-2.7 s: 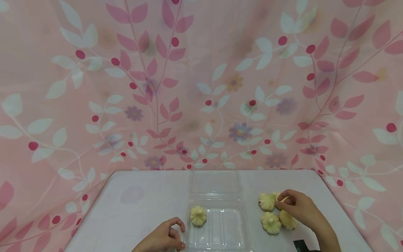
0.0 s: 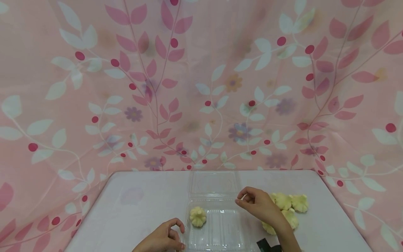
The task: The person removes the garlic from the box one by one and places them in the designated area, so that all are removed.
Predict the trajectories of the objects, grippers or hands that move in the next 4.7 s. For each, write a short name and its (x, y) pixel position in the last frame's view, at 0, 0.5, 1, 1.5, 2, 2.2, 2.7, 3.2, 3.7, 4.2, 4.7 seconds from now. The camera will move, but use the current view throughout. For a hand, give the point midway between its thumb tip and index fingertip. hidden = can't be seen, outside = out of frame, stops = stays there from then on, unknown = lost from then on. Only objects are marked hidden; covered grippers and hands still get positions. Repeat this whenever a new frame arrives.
right hand: (236, 202) (229, 204) (223, 204) (216, 207) (210, 210) (208, 210) (204, 211) (200, 212) stops

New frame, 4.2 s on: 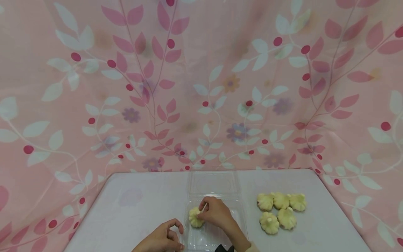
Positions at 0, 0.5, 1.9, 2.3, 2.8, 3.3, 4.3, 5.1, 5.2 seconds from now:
pale yellow garlic bulb: (196, 218) (196, 217) (203, 211) (207, 209) (212, 206) (219, 205) (242, 201) (256, 200) (258, 198)
right hand: (197, 216) (197, 215) (206, 203) (209, 202) (214, 200) (222, 199) (243, 194) (260, 191) (262, 190)

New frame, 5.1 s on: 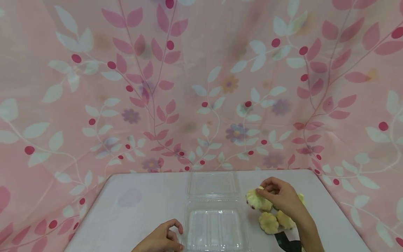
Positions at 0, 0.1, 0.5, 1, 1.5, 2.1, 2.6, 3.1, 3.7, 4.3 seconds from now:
pale yellow garlic bulb: (255, 200) (257, 198) (266, 200) (276, 199) (285, 201) (296, 203) (303, 206) (308, 212) (307, 217) (305, 219)
right hand: (259, 190) (261, 190) (269, 191) (279, 190) (288, 192) (299, 194) (308, 197) (311, 202) (308, 208) (305, 210)

